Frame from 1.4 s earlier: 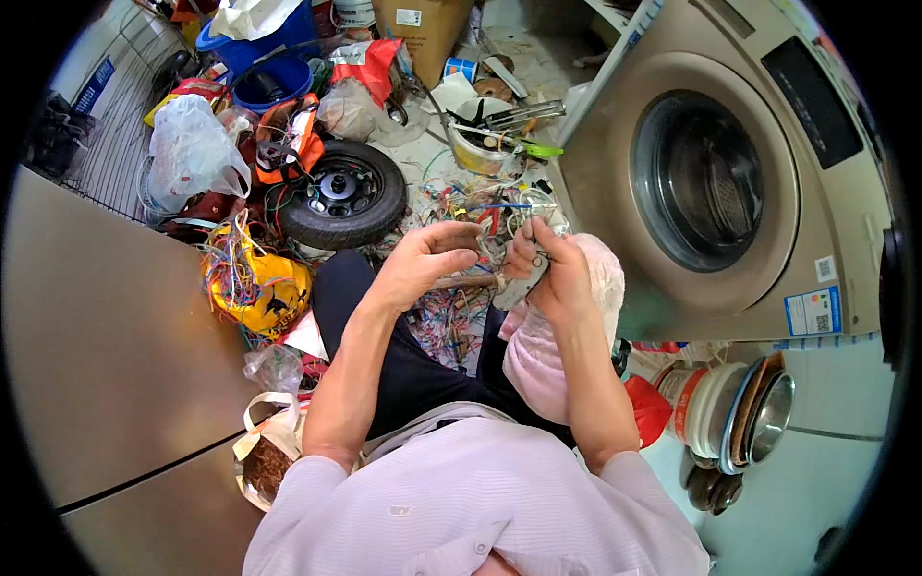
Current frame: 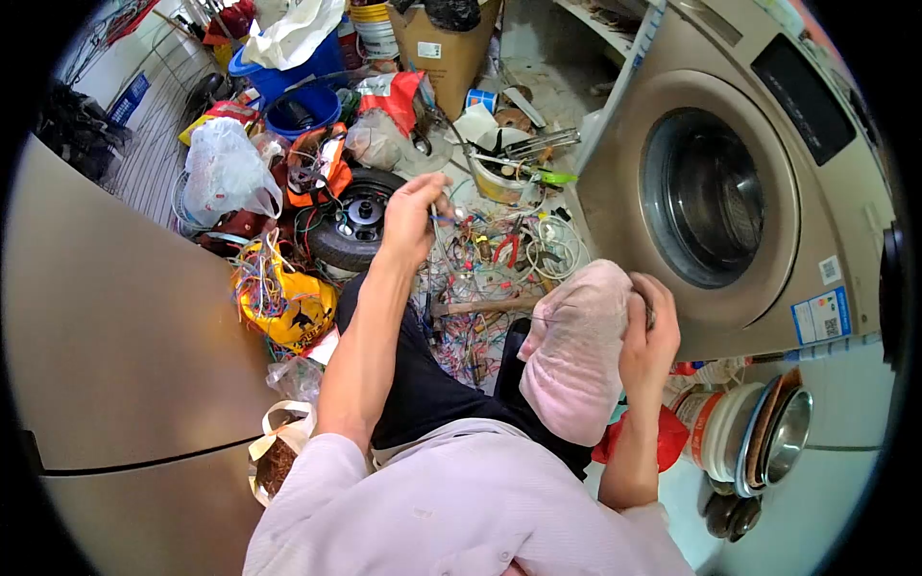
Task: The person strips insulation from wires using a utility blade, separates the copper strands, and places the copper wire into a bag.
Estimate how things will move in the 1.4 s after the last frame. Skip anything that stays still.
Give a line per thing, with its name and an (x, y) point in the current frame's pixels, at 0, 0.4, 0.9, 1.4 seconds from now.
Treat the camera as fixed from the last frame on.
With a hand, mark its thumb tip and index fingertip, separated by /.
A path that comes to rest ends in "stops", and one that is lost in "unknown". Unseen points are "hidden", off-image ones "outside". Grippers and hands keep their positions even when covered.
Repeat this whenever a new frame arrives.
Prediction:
gray utility blade: (647, 312) (542, 253) (543, 259) (589, 377)
thin white insulated wire: (439, 219) (502, 252) (502, 271) (406, 243)
left hand: (441, 177)/(449, 181) (509, 250)/(504, 240) (498, 261)/(504, 270) (369, 186)/(371, 190)
right hand: (638, 296)/(635, 277) (510, 255)/(510, 247) (518, 260)/(518, 265) (563, 382)/(559, 378)

